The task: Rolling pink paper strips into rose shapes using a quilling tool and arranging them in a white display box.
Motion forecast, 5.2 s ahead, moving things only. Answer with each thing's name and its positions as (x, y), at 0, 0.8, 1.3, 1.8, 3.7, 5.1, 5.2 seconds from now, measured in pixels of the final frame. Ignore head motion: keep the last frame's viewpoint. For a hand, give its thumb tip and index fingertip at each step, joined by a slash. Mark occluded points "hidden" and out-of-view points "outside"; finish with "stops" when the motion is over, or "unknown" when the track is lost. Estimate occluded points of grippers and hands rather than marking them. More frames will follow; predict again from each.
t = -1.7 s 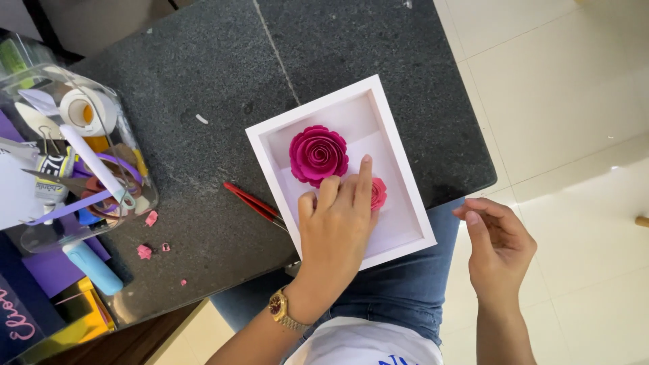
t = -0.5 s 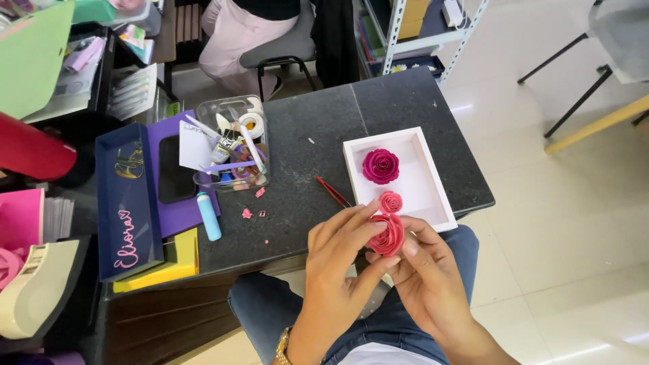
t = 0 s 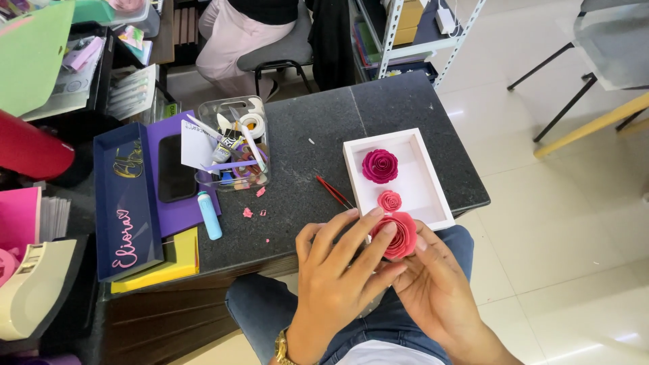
small pink paper rose: (394, 235) (394, 234) (396, 238) (375, 228) (378, 66) (507, 95) (501, 97)
left hand: (404, 262)/(392, 228) (398, 253)/(390, 239) (400, 259)/(389, 231) (386, 247)/(368, 202) (305, 321)/(293, 308) (394, 212)/(381, 195) (392, 211)/(382, 196)
right hand: (414, 237)/(393, 224) (416, 239)/(392, 221) (400, 251)/(393, 229) (395, 233)/(379, 221) (375, 85)/(402, 84) (509, 116)/(528, 111) (503, 119)/(523, 113)

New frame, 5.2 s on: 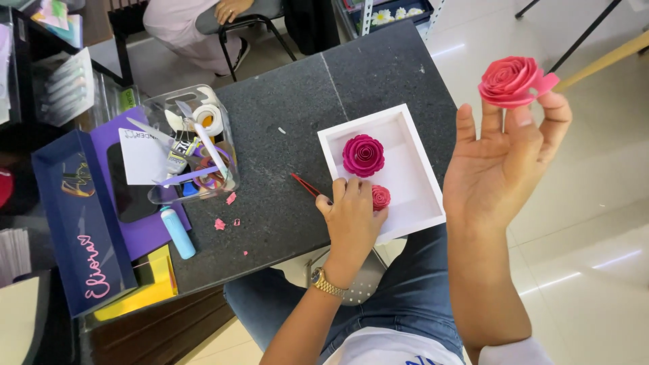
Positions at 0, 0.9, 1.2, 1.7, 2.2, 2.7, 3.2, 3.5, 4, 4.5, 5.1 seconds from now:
small pink paper rose: (512, 82) (385, 149) (384, 160) (379, 168) (396, 111) (426, 132) (409, 184) (385, 201) (382, 216) (369, 246) (370, 259)
small pink paper rose: (378, 198) (211, 173) (204, 192) (200, 211) (246, 248) (269, 256) (287, 288) (282, 263) (298, 230) stops
left hand: (381, 207)/(369, 190) (186, 195)/(229, 168) (161, 203)/(219, 189) (141, 219)/(219, 217) (250, 295)/(258, 221) (279, 274)/(275, 238) (302, 293)/(268, 275) (306, 275)/(266, 246) (308, 240)/(288, 219) (361, 268)/(349, 234) (371, 266)/(363, 242)
right hand: (514, 113)/(543, 103) (373, 171)/(426, 179) (372, 181)/(428, 194) (371, 188)/(426, 202) (389, 140)/(439, 137) (445, 169)/(443, 126) (425, 202)/(424, 167) (402, 204)/(392, 180) (385, 218)/(384, 194) (370, 247)/(371, 213) (374, 263)/(385, 232)

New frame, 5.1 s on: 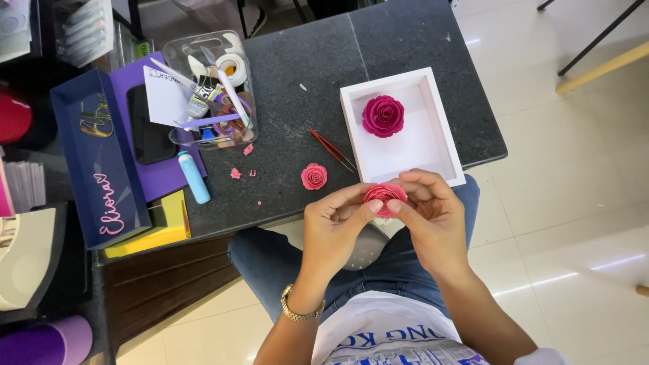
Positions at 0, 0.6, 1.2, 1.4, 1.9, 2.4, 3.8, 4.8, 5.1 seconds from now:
small pink paper rose: (384, 200) (388, 208) (385, 211) (371, 207) (370, 224) (378, 226) (385, 220) (372, 214) (369, 209)
left hand: (386, 204)/(378, 184) (381, 212)/(380, 191) (386, 220)/(381, 192) (371, 212)/(368, 188) (369, 214)/(373, 203) (372, 217)/(373, 209) (377, 224)/(370, 197) (371, 226)/(363, 196) (367, 218)/(361, 193)
right hand: (387, 205)/(400, 177) (407, 210)/(405, 198) (402, 205)/(394, 198) (406, 205)/(392, 193) (385, 241)/(394, 211) (381, 250)/(391, 221) (390, 230)/(386, 212) (384, 215)/(382, 185) (373, 223)/(376, 192)

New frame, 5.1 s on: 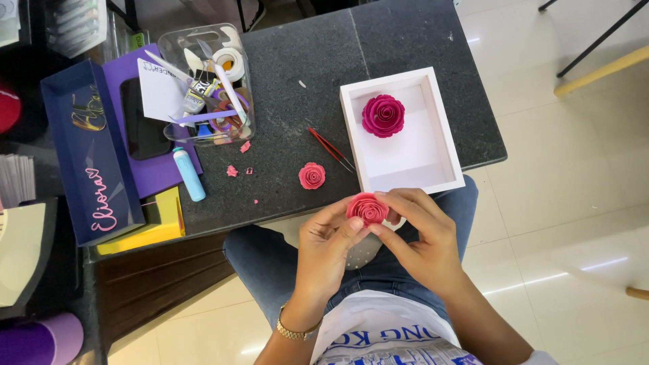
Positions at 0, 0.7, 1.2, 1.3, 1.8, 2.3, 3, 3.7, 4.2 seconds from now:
small pink paper rose: (367, 210) (369, 214) (368, 218) (367, 218) (365, 213) (369, 214) (381, 218) (383, 224) (382, 227)
left hand: (366, 219)/(360, 193) (363, 218)/(361, 196) (371, 220)/(362, 199) (371, 221)/(361, 199) (365, 221)/(361, 203) (372, 225)/(360, 203) (402, 233)/(389, 197) (397, 241)/(391, 207) (395, 244)/(389, 214)
right hand: (371, 225)/(376, 193) (364, 230)/(367, 196) (371, 226)/(371, 196) (373, 225)/(372, 197) (371, 226)/(369, 200) (368, 225)/(372, 200) (378, 218)/(382, 183) (380, 228)/(390, 186) (381, 229)/(389, 188)

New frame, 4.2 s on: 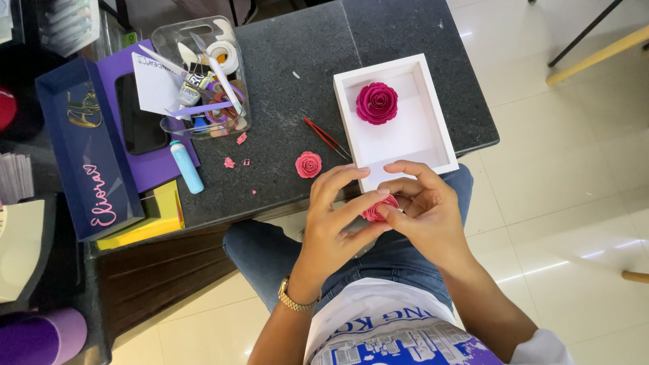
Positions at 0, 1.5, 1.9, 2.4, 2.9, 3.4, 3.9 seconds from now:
small pink paper rose: (379, 208) (417, 105) (412, 88) (413, 99) stops
small pink paper rose: (308, 164) (308, 164) (308, 164) (310, 166) (335, 182) (353, 216) (358, 215)
left hand: (393, 222)/(385, 191) (281, 177)/(282, 170) (290, 173)/(287, 164) (322, 175)/(294, 146) (342, 194)/(322, 159) (356, 234)/(346, 218) (359, 241)/(350, 225)
right hand: (379, 209)/(385, 168) (412, 98)/(402, 87) (395, 84)/(394, 67) (379, 85)/(376, 70) (351, 182)/(335, 172) (372, 226)/(365, 207) (380, 217)/(361, 205)

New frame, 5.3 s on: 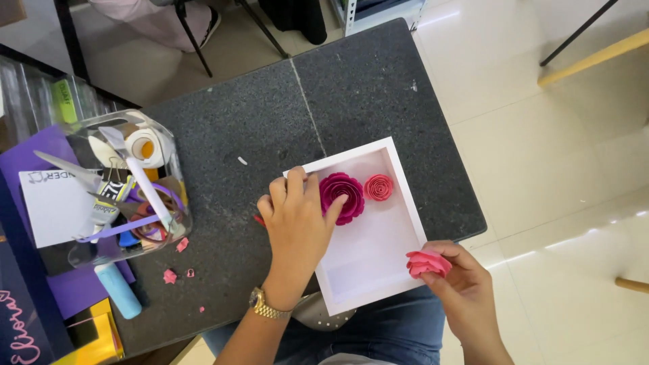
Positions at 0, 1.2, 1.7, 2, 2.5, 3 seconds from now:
large magenta paper rose: (341, 198) (355, 225) (310, 260) (271, 316) (276, 354) outside
small pink paper rose: (428, 265) (415, 242) (366, 223) (340, 230) (306, 257) (306, 257)
left hand: (345, 198)/(312, 184) (335, 231)/(340, 222) (294, 257)/(297, 232) (251, 330)/(252, 295) outside/(245, 334) outside/(265, 364)
right hand: (421, 272)/(424, 252) (412, 250)/(416, 231) (370, 232)/(367, 214) (344, 235)/(341, 222) outside outside

